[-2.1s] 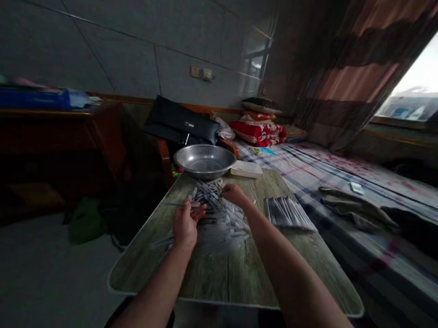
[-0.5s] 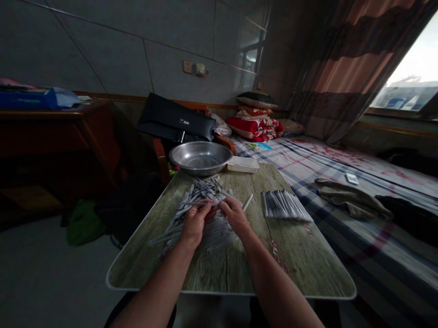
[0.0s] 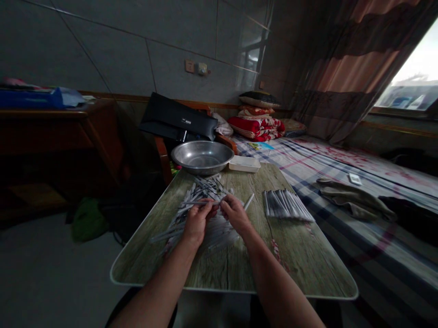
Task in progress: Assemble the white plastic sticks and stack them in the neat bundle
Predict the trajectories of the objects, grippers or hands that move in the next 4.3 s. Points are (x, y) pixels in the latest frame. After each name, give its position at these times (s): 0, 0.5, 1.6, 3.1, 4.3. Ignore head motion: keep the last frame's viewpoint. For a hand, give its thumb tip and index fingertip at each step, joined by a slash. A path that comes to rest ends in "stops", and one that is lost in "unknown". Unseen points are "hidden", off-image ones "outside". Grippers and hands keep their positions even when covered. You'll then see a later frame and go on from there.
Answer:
white plastic pen barrel: (205, 204) (206, 203) (205, 204) (231, 219) (218, 207)
left hand: (214, 202)/(211, 202) (214, 201)/(211, 201) (214, 203)/(212, 201) (237, 222)/(237, 216) (223, 210)/(225, 208)
right hand: (220, 201)/(222, 208) (222, 200)/(222, 210) (220, 203)/(221, 210) (244, 229)/(242, 227) (239, 201)/(238, 199)

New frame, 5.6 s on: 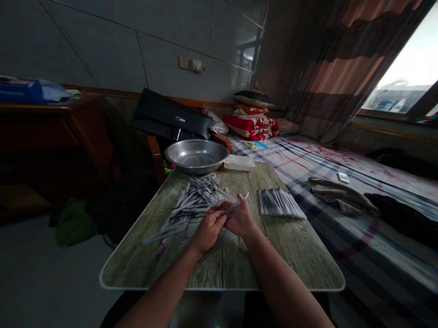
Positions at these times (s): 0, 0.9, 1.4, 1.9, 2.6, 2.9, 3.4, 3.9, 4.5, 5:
white plastic pen barrel: (229, 210) (227, 209) (227, 211) (300, 210) (296, 205) (295, 204) (294, 203) (292, 202) hidden hidden
right hand: (237, 193)/(219, 206) (235, 194)/(224, 204) (234, 210)/(230, 211) (304, 213)/(301, 210) (303, 208)/(301, 208) (301, 208)/(299, 208) (298, 210)/(293, 209) (297, 207)/(294, 204) (246, 204)/(240, 201) (245, 203)/(245, 198)

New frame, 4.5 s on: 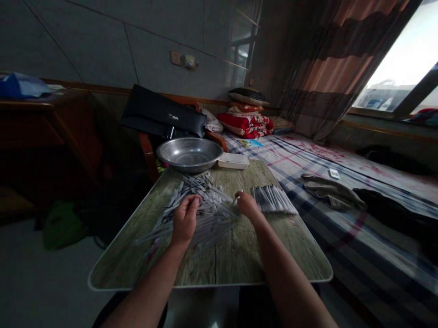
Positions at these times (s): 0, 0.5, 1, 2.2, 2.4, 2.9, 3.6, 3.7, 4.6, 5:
white plastic pen barrel: (235, 200) (237, 192) (205, 198) (180, 196) (179, 196) (181, 198) (198, 204) (193, 203) (186, 203) (187, 202)
left hand: (197, 199)/(200, 198) (195, 198)/(197, 197) (212, 204)/(213, 199) (175, 196)/(179, 197) (174, 195)/(177, 197) (183, 194)/(185, 198) (199, 199)/(199, 200) (194, 197)/(195, 198) (190, 195)/(191, 197) (192, 195)/(191, 196)
right hand: (240, 201)/(234, 198) (239, 200)/(239, 196) (215, 205)/(217, 203) (226, 207)/(229, 209) (225, 209)/(227, 211) (224, 204)/(225, 207) (217, 194)/(213, 205) (221, 188)/(218, 198) (210, 188)/(208, 188) (210, 193)/(206, 190)

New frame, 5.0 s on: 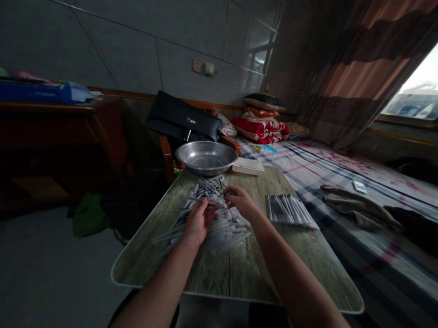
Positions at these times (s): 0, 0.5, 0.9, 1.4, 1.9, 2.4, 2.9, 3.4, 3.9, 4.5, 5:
white plastic pen barrel: (206, 206) (212, 205) (213, 206) (214, 205) (217, 204) (215, 205) (215, 204) (215, 203) (214, 204) (212, 202) (209, 198)
left hand: (208, 198)/(207, 200) (214, 200)/(212, 200) (216, 201)/(213, 201) (219, 202)/(216, 202) (222, 203)/(219, 202) (221, 203)/(218, 202) (222, 204)/(219, 203) (223, 204)/(220, 203) (222, 204)/(220, 203) (213, 201)/(211, 200) (213, 201)/(215, 203)
right hand: (225, 198)/(221, 195) (226, 204)/(228, 202) (226, 205)/(228, 203) (225, 206)/(226, 207) (228, 204)/(229, 207) (229, 204)/(229, 207) (231, 200)/(229, 210) (229, 202)/(229, 213) (230, 203)/(230, 210) (251, 195)/(249, 199) (238, 221)/(238, 221)

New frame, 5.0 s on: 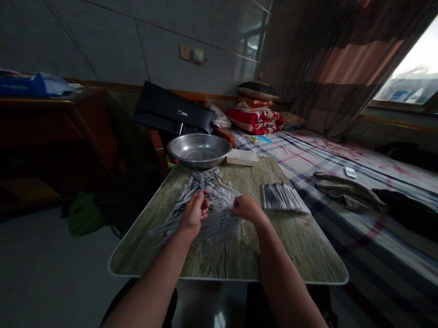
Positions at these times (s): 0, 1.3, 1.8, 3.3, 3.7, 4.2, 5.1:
white plastic pen barrel: (203, 190) (221, 202) (227, 199) (223, 202) (221, 201) (259, 208) (297, 234)
left hand: (206, 192)/(208, 194) (225, 204)/(227, 203) (225, 204)/(226, 208) (222, 206)/(222, 216) (215, 198)/(215, 205) (217, 204)/(214, 200) (231, 239)/(232, 239)
right hand: (233, 210)/(233, 210) (235, 188)/(235, 183) (237, 185)/(234, 190) (232, 188)/(224, 199) (228, 192)/(228, 197) (264, 216)/(263, 219) (300, 244)/(301, 246)

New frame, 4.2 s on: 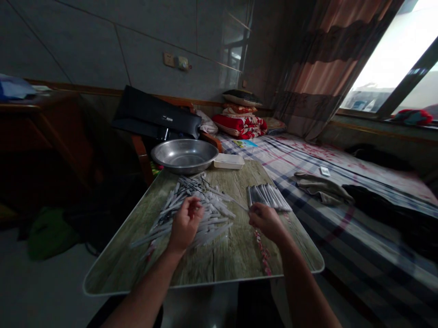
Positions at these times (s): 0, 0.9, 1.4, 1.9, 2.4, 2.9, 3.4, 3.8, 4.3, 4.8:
white plastic pen barrel: (244, 209) (280, 231) (276, 226) (281, 233) stops
white plastic pen barrel: hidden hidden hidden (194, 221) (194, 207) (206, 208) (202, 206) (189, 202) stops
thin pen refill: hidden hidden hidden hidden hidden hidden hidden hidden (216, 216) (215, 202)
left hand: (204, 208)/(201, 204) (219, 242)/(220, 242) (211, 220)/(209, 220) (199, 206)/(195, 201) (197, 208)/(199, 201) (206, 210)/(208, 204) (205, 208)/(205, 203) (190, 199)/(190, 200) (192, 200)/(186, 200) (187, 199)/(181, 201)
right hand: (250, 216)/(249, 219) (283, 239)/(285, 241) (271, 230)/(272, 230) (224, 218)/(220, 219) (223, 218)/(219, 217) (218, 203)/(219, 201) (216, 207)/(215, 205) (224, 219)/(221, 219) (225, 215)/(224, 213) (231, 203)/(236, 202)

